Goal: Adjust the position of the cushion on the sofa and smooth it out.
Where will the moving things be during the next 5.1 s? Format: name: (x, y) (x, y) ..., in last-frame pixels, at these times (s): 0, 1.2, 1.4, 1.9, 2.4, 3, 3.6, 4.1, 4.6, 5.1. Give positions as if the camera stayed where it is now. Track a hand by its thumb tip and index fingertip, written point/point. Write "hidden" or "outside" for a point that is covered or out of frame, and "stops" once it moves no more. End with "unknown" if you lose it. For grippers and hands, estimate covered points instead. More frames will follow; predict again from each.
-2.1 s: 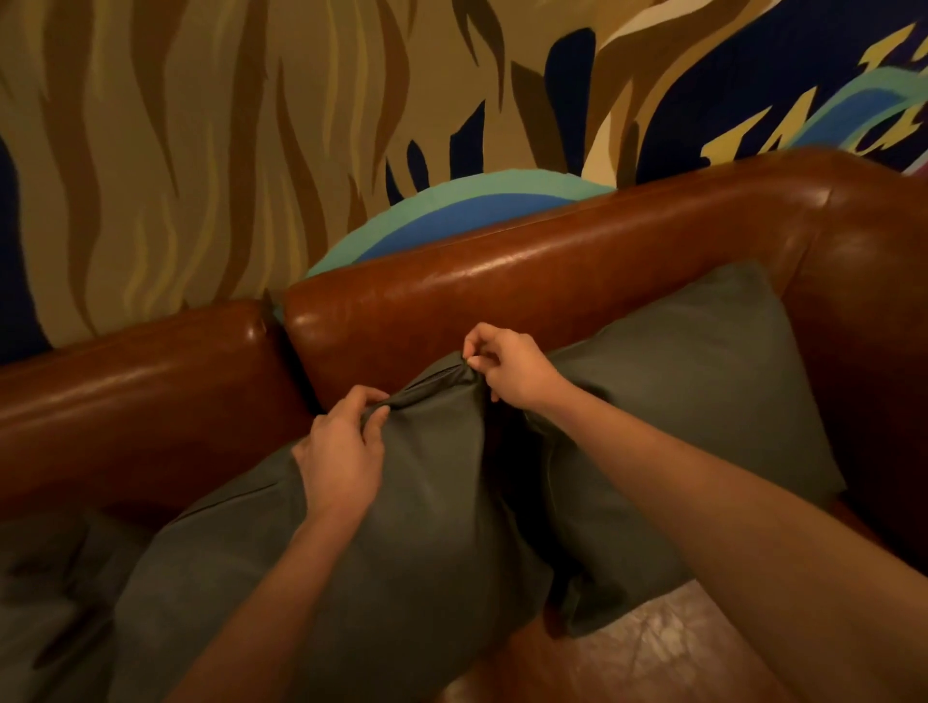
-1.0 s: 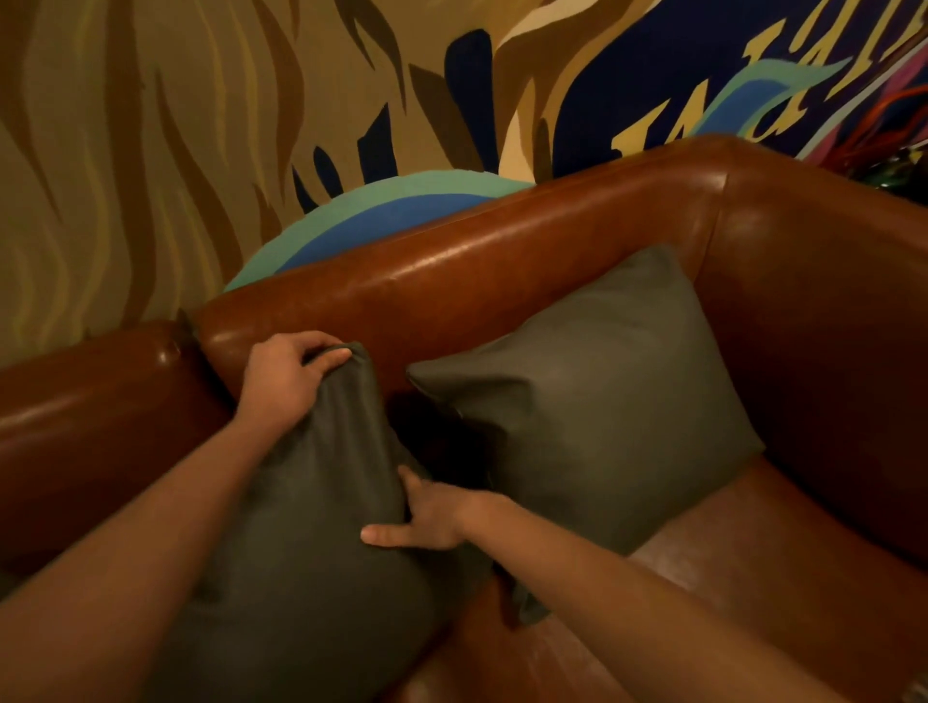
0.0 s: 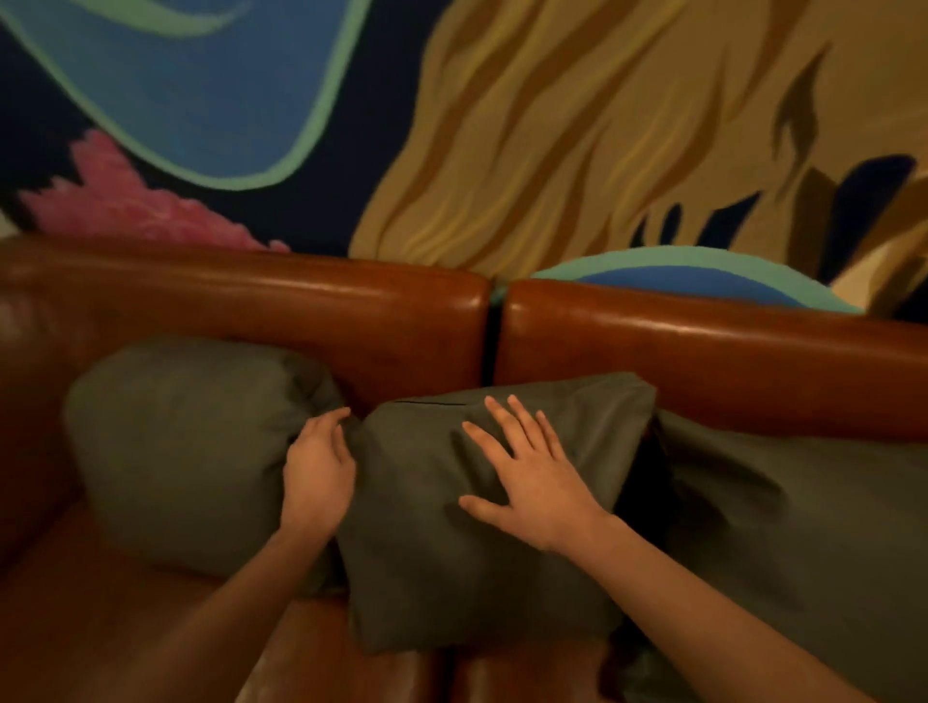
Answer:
grey-green cushion with zipper: (490, 515) (472, 506) (473, 507) (457, 500) (459, 502) (472, 507) (455, 524) (481, 505) (499, 457) (507, 485)
left hand: (335, 432)/(343, 413) (381, 482)/(385, 473) (370, 487)/(379, 479) (332, 403)/(328, 400) (326, 424)/(325, 414) (335, 437)/(333, 429) (359, 494)/(304, 436) (335, 658)/(330, 639) (345, 615)/(350, 611) (334, 579)/(323, 562)
right hand: (457, 492)/(461, 413) (374, 473)/(384, 394) (374, 477)/(384, 396) (378, 468)/(393, 394) (381, 468)/(393, 395) (387, 467)/(398, 395) (415, 542)/(401, 449) (417, 702)/(356, 643) (447, 618)/(384, 570) (450, 639)/(389, 583)

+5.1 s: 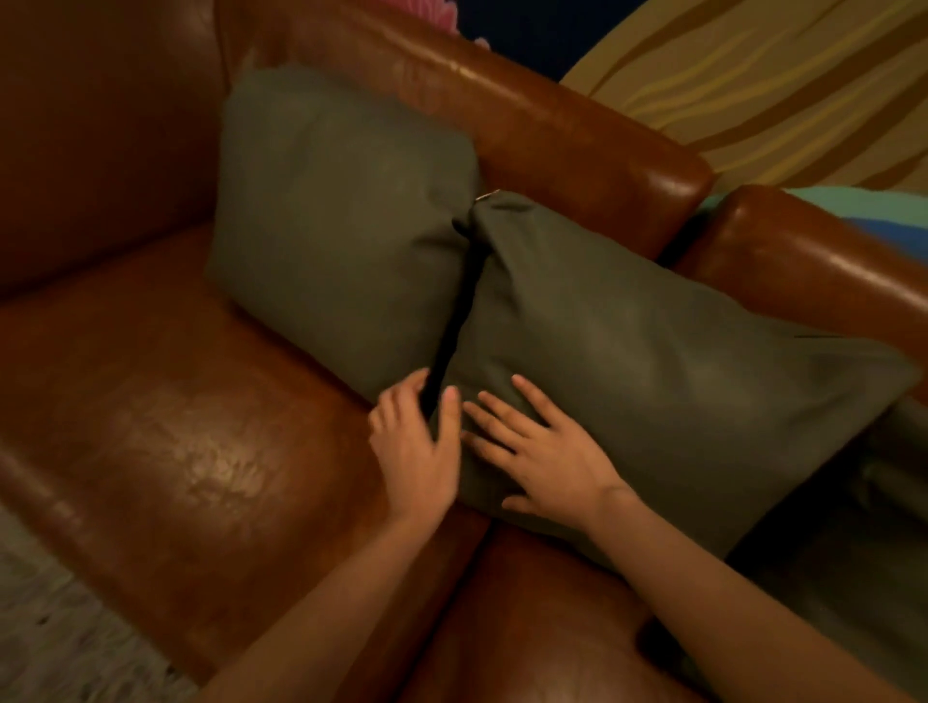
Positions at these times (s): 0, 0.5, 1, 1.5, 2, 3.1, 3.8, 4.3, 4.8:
grey-green cushion with zipper: (652, 388) (608, 391) (563, 357) (558, 354) (621, 390) stops
grey-green cushion: (345, 229) (345, 229) (345, 229) (345, 229) (345, 229) (337, 240) (318, 239) (322, 228) (330, 222)
left hand: (446, 388)/(426, 374) (831, 543)/(881, 484) (740, 541)/(755, 468) (733, 538)/(751, 468) (635, 373)/(610, 297) (429, 135)/(448, 121) (369, 116)/(391, 102) (360, 103)/(380, 100) (381, 110)/(394, 107)
right hand: (521, 514)/(477, 431) (650, 621)/(666, 547) (696, 579)/(661, 565) (685, 583)/(667, 570) (605, 487)/(552, 523) (479, 191)/(474, 197) (422, 175)/(425, 189) (421, 122)/(427, 116) (462, 127)/(473, 132)

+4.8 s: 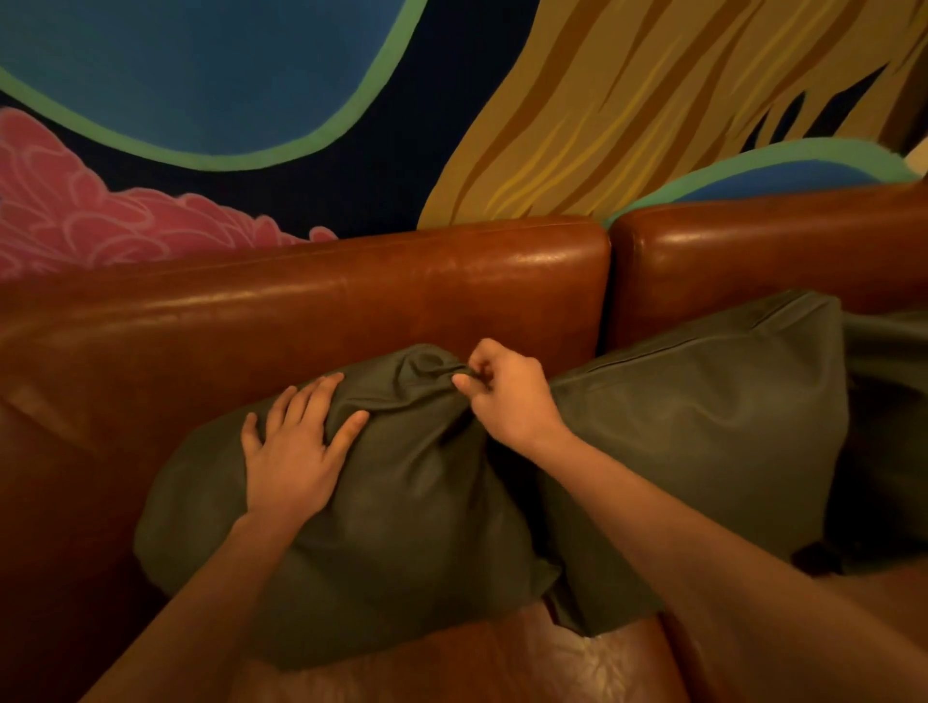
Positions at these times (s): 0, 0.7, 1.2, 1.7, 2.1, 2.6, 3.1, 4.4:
grey-green cushion: (355, 507) (368, 506) (359, 522) (337, 519) (346, 502) (329, 503) (325, 498) (346, 477)
left hand: (363, 411)/(340, 375) (410, 400)/(380, 362) (371, 411)/(340, 369) (138, 516)/(156, 498) (220, 465)/(211, 498) (161, 420)/(163, 438) (168, 404)/(171, 415) (215, 625)/(219, 627)
right hand: (453, 374)/(469, 375) (491, 343)/(507, 344) (473, 336)/(483, 311) (183, 531)/(193, 445) (232, 504)/(258, 433) (258, 503)/(278, 433) (255, 483)/(280, 415) (222, 690)/(176, 631)

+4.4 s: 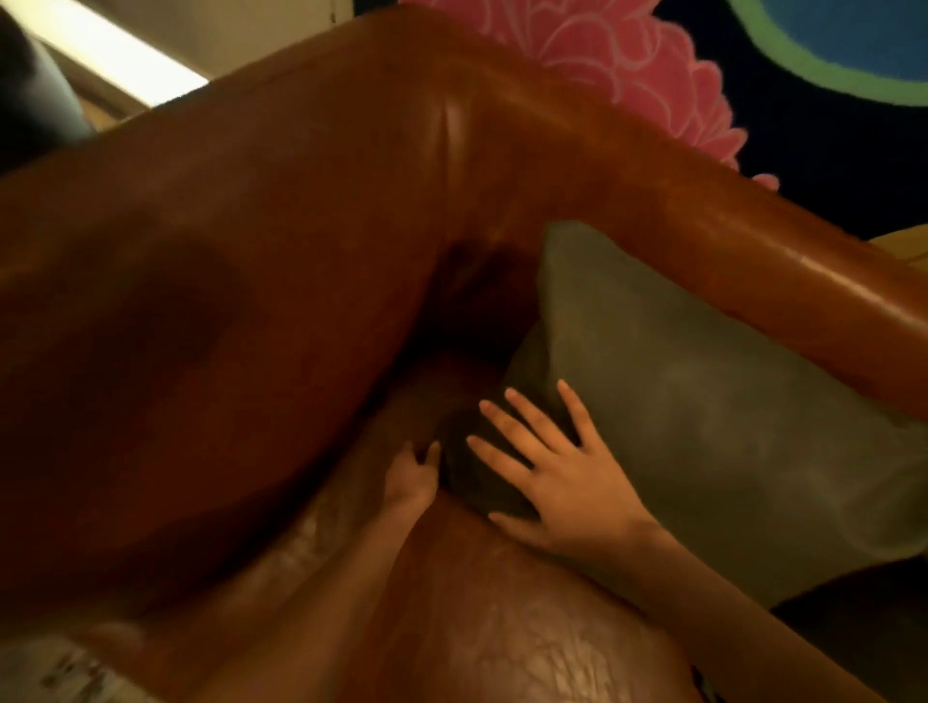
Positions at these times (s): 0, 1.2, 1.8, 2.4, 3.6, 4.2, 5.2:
grey-green cushion: (682, 428) (694, 422) (582, 388) (561, 373) (607, 451) (599, 433) (601, 435)
left hand: (433, 442)/(418, 441) (476, 429)/(464, 388) (864, 627)/(900, 526) (855, 599)/(885, 504) (639, 341)/(587, 272) (677, 412)/(693, 352) (651, 369)/(543, 268)
right hand: (497, 519)/(478, 438) (558, 524)/(543, 437) (711, 673)/(743, 646) (709, 652)/(718, 618) (871, 481)/(855, 494) (720, 456)/(765, 399) (795, 476)/(815, 470)

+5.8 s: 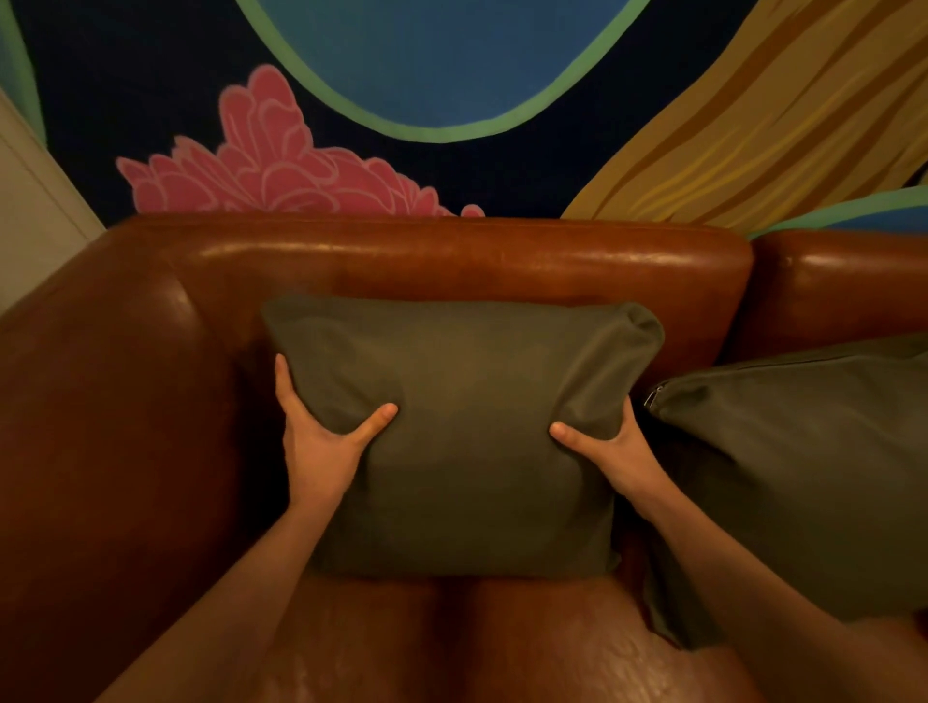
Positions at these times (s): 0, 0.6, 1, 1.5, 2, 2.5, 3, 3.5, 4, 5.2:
grey-green cushion with zipper: (805, 486) (805, 486) (805, 486) (805, 486) (805, 486) (784, 474) (762, 470) (768, 474) (762, 474) (783, 460)
grey-green cushion: (467, 435) (460, 452) (462, 437) (453, 452) (455, 445) stops
left hand: (395, 409)/(280, 352) (460, 433)/(451, 378) (446, 410)/(444, 357) (456, 426)/(444, 378) (866, 441)/(768, 330) (841, 466)/(798, 414) (773, 422)/(737, 375) (824, 480)/(795, 426) (797, 461)/(737, 407) (783, 400)/(686, 366)
right hand: (551, 432)/(590, 377) (466, 437)/(469, 379) (477, 414)/(480, 354) (504, 430)/(496, 378) (919, 441)/(898, 413) (841, 470)/(814, 402) (892, 396)/(865, 358) (836, 464)/(812, 407) (890, 448)/(863, 395) outside

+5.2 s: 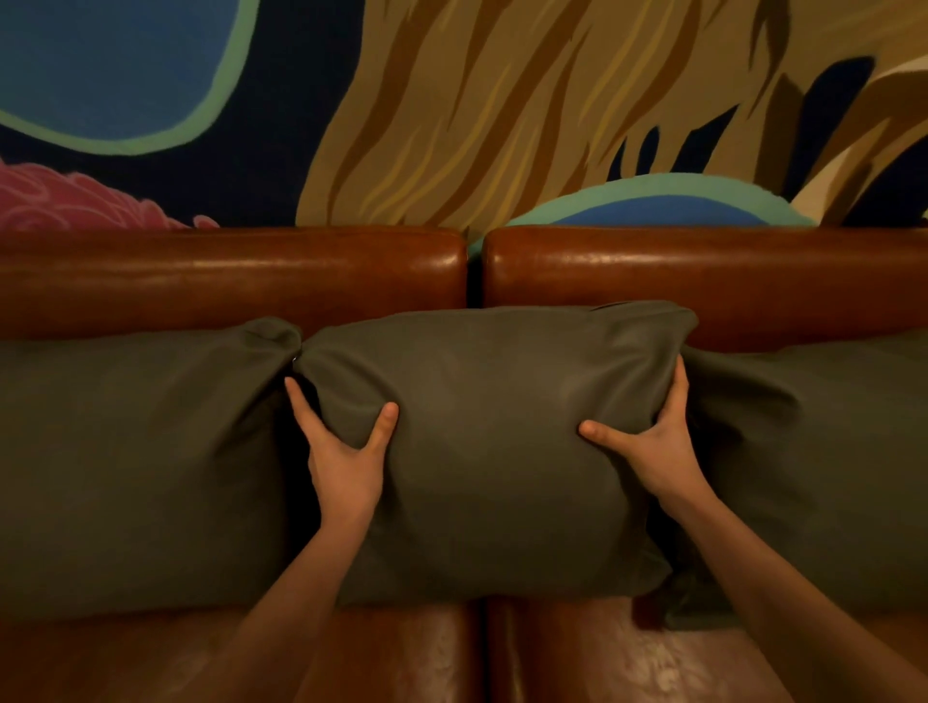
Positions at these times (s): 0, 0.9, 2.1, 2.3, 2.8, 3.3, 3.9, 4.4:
grey-green cushion with zipper: (493, 457) (485, 463) (473, 458) (465, 457) stops
grey-green cushion: (826, 478) (826, 478) (826, 478) (826, 478) (826, 478) (800, 483) (799, 474) (808, 474)
left hand: (391, 403)/(289, 375) (444, 444)/(379, 381) (509, 481)/(477, 411) (634, 460)/(604, 374) outside/(861, 376) (866, 439)/(808, 392) (839, 432)/(766, 379) (787, 382)/(682, 367)
right hand: (578, 433)/(669, 344) (550, 454)/(611, 372) (554, 461)/(548, 410) (645, 465)/(647, 423) outside (872, 444)/(856, 388) (907, 425)/(881, 378) (926, 395)/outside

